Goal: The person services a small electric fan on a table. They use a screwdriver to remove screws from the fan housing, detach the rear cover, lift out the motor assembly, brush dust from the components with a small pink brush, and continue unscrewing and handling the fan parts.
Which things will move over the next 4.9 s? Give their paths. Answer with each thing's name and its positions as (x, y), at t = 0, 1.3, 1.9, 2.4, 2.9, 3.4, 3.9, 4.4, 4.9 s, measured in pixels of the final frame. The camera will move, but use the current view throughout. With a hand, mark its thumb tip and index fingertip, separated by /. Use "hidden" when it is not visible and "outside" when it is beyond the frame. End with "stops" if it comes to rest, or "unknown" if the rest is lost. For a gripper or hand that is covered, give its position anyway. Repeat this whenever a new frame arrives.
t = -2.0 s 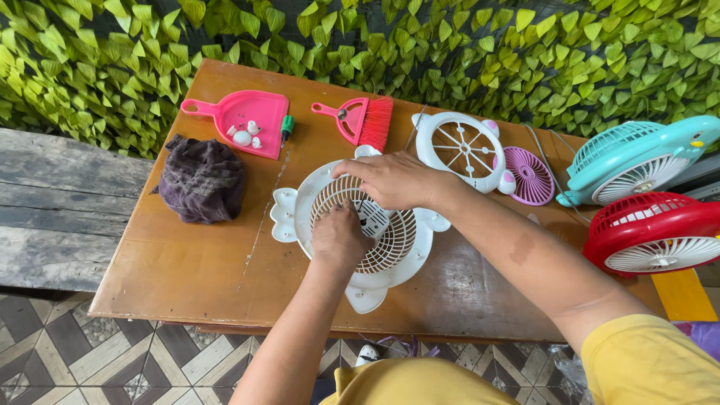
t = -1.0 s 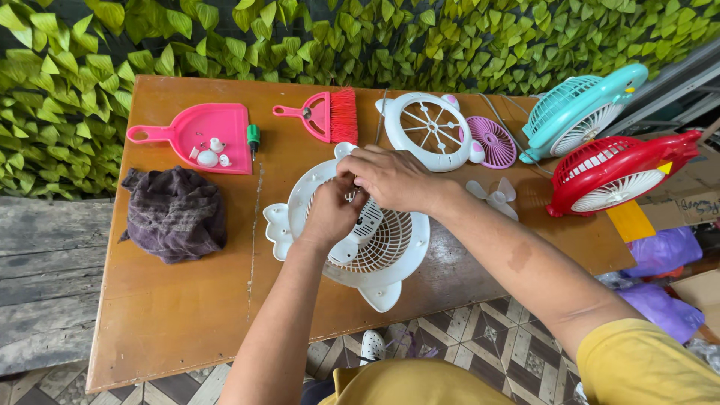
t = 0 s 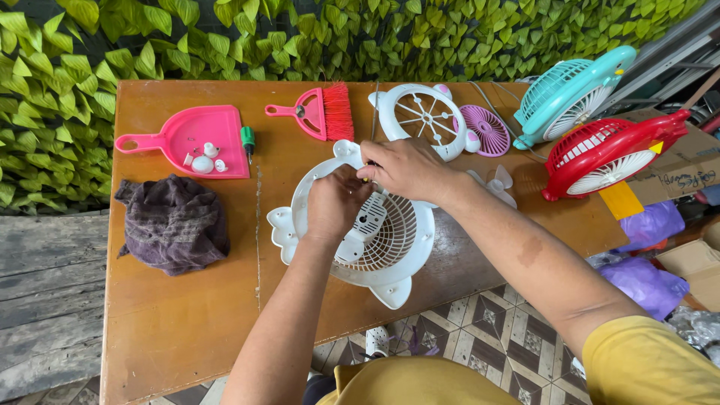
white fan housing with grille: (361, 227) (415, 224) (425, 227) (430, 229) (438, 234) (440, 236) (442, 238) (445, 242) (448, 243)
yellow and black screwdriver: (367, 180) (556, 165) (536, 176) (531, 195) (569, 174) (550, 192) (570, 207) (550, 212) (543, 208)
small white slotted motor cover: (367, 222) (411, 208) (423, 209) (424, 211) (430, 211) (431, 215) stops
left hand: (370, 186)/(362, 180) (509, 227)/(473, 206) (503, 238)/(477, 214) (503, 238)/(479, 214) (511, 244)/(489, 218) (516, 250)/(491, 222) (517, 253)/(490, 224) (522, 249)/(495, 226) (525, 251)/(495, 228)
right hand: (362, 179)/(369, 164) (550, 175)/(551, 167) (531, 181)/(533, 174) (533, 189)/(512, 180) (561, 180)/(558, 173) (549, 192)/(538, 186) (564, 211)/(541, 198) (552, 206)/(534, 195) (549, 206)/(534, 194)

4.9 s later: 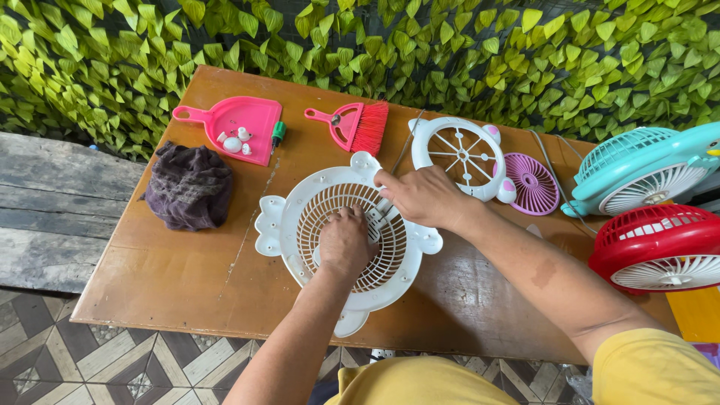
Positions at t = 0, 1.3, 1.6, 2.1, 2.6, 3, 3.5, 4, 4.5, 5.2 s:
yellow and black screwdriver: (380, 199) (402, 193) (468, 166) (569, 250) (558, 273) (553, 308) (514, 295) (565, 270) (516, 266) (533, 244)
small white slotted motor cover: (374, 222) (378, 217) (398, 194) (519, 244) (493, 269) (495, 279) (477, 278) (485, 275) stops
left hand: (376, 248)/(352, 215) (383, 244)/(362, 196) (400, 221)/(386, 162) (524, 267)/(508, 220) (490, 250)/(493, 259) (480, 259)/(502, 268) (460, 262)/(483, 265) (485, 269)/(488, 265) (480, 278)/(480, 266) (481, 281)/(480, 270)
right hand: (386, 198)/(375, 182) (391, 193)/(395, 183) (459, 160)/(465, 157) (599, 233)/(586, 237) (545, 275)/(546, 268) (537, 310)/(538, 284) (505, 302)/(504, 286) (550, 268)/(562, 242) (519, 270)/(504, 237) (526, 246)/(528, 233)

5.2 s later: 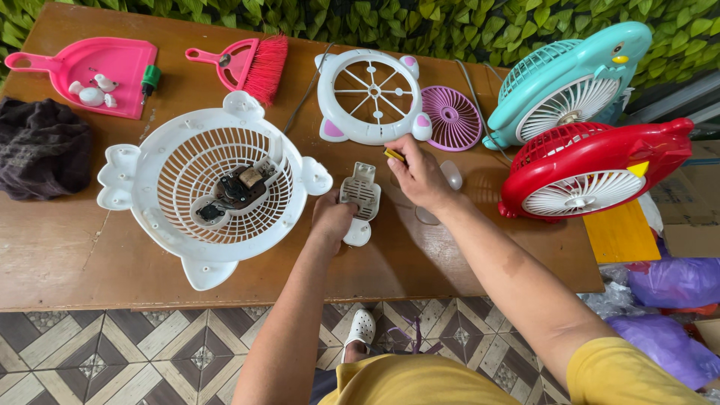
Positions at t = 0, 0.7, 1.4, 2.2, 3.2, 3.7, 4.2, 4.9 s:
yellow and black screwdriver: (395, 155) (373, 159) (369, 218) (393, 201) (379, 214) (366, 216) (356, 210) (382, 186)
small white slotted motor cover: (360, 201) (360, 201) (370, 187) (369, 175) (368, 162) (356, 153) stops
left hand: (355, 207)/(358, 197) (353, 209)/(355, 197) (356, 173)/(364, 180) (364, 162)/(366, 172) (370, 159)/(350, 147) (348, 241)/(349, 239) (349, 223)/(349, 219) (360, 221)/(363, 214)
right hand: (389, 160)/(388, 142) (375, 164)/(374, 150) (379, 218)/(369, 211) (400, 204)/(395, 189) (384, 217)/(381, 207) (370, 217)/(364, 209) (372, 212)/(364, 201) (377, 192)/(380, 180)

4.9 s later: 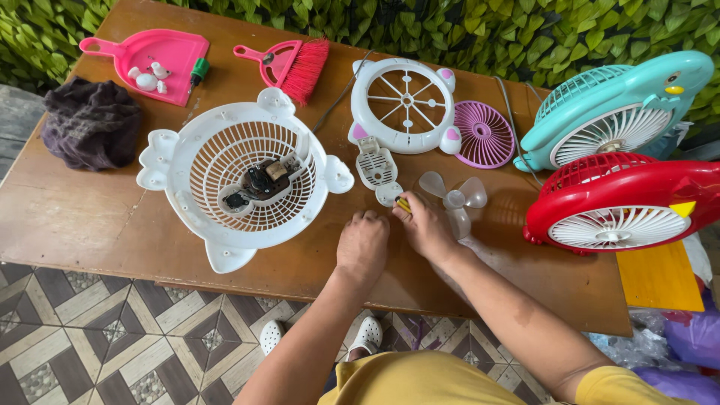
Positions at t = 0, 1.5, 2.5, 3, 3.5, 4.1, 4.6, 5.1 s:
yellow and black screwdriver: (402, 205) (90, 18) (303, 42) (277, 114) (262, 117) (257, 112) (254, 102) hidden
black fan motor assembly: (266, 180) (266, 180) (266, 180) (277, 171) (276, 168) (276, 166) (274, 166) (269, 161)
left hand: (376, 237)/(379, 230) (78, 27)/(83, 26) (161, 94)/(163, 85) (246, 165)/(252, 159) (254, 180)/(252, 162) (249, 179)/(253, 162) (247, 178)/(253, 160) (243, 171)/(248, 157)
right hand: (396, 210)/(401, 199) (74, 19)/(88, 28) (298, 45)/(296, 48) (271, 115)/(280, 110) (251, 123)/(262, 114) (247, 120)/(257, 112) (243, 112)/(257, 99) (222, 117)/(241, 103)

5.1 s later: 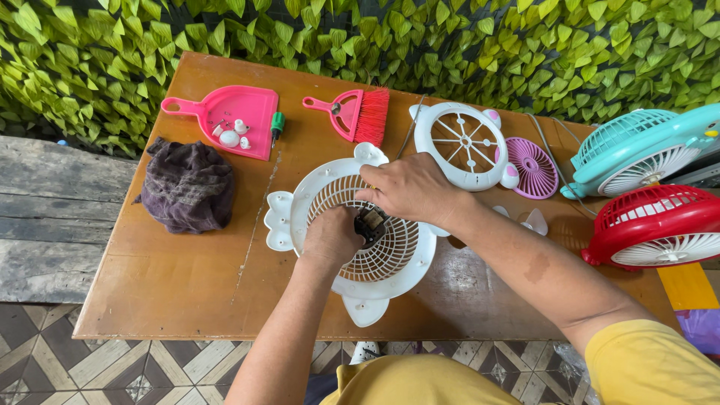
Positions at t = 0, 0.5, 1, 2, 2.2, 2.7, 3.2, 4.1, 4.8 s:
yellow and black screwdriver: hidden hidden hidden (368, 174) (401, 133) (350, 160) (362, 159) (461, 205) (425, 216)
left hand: (357, 241)/(357, 225) (357, 237)/(356, 222) (351, 226)/(358, 216) (360, 191)/(357, 191) (344, 165)/(336, 166) (230, 127)/(230, 122) (223, 113)/(214, 98) (331, 251)/(327, 236) (319, 236)/(321, 216)
right hand: (360, 197)/(380, 183) (371, 186)/(356, 171) (360, 189)/(354, 180) (369, 175)/(368, 168) (400, 131)/(401, 123) (356, 154)/(352, 151) (376, 157)/(368, 156) (462, 189)/(453, 194) (412, 223)/(421, 220)

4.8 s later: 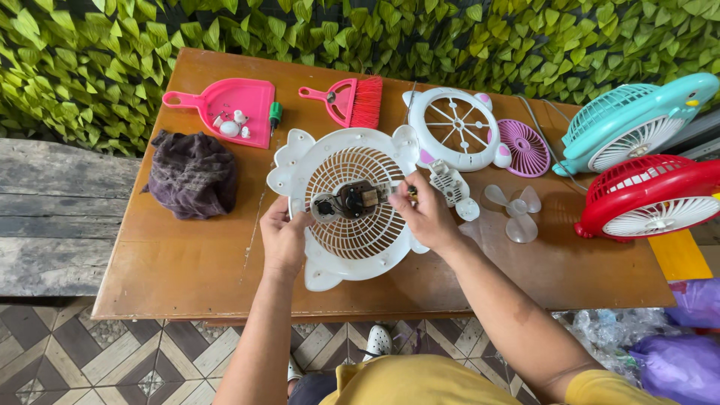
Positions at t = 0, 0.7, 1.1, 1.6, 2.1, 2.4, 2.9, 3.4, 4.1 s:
white fan housing with grille: (354, 204) (348, 192) (348, 192) (345, 191) (345, 193) (346, 192) (347, 191) (345, 193) (356, 175)
yellow and black screwdriver: (409, 191) (443, 216) (443, 218) hidden hidden hidden hidden hidden hidden
black fan motor assembly: (358, 199) (358, 199) (363, 196) (361, 194) (355, 186) (350, 181) stops
left hand: (309, 217)/(310, 197) (334, 175)/(322, 158) (368, 216)/(359, 184) (355, 208)/(348, 193) (350, 192)/(342, 179) (351, 179)/(340, 175) (355, 167)/(346, 169) (352, 155)/(348, 172) (351, 155)/(356, 174)
right hand: (397, 198)/(406, 196) (442, 227)/(445, 207) (441, 226)/(450, 202) (407, 196)/(413, 183) (406, 199)/(414, 195) (406, 198)/(416, 196) (406, 199)/(417, 198) (406, 202)/(415, 197) (364, 196)/(371, 186)

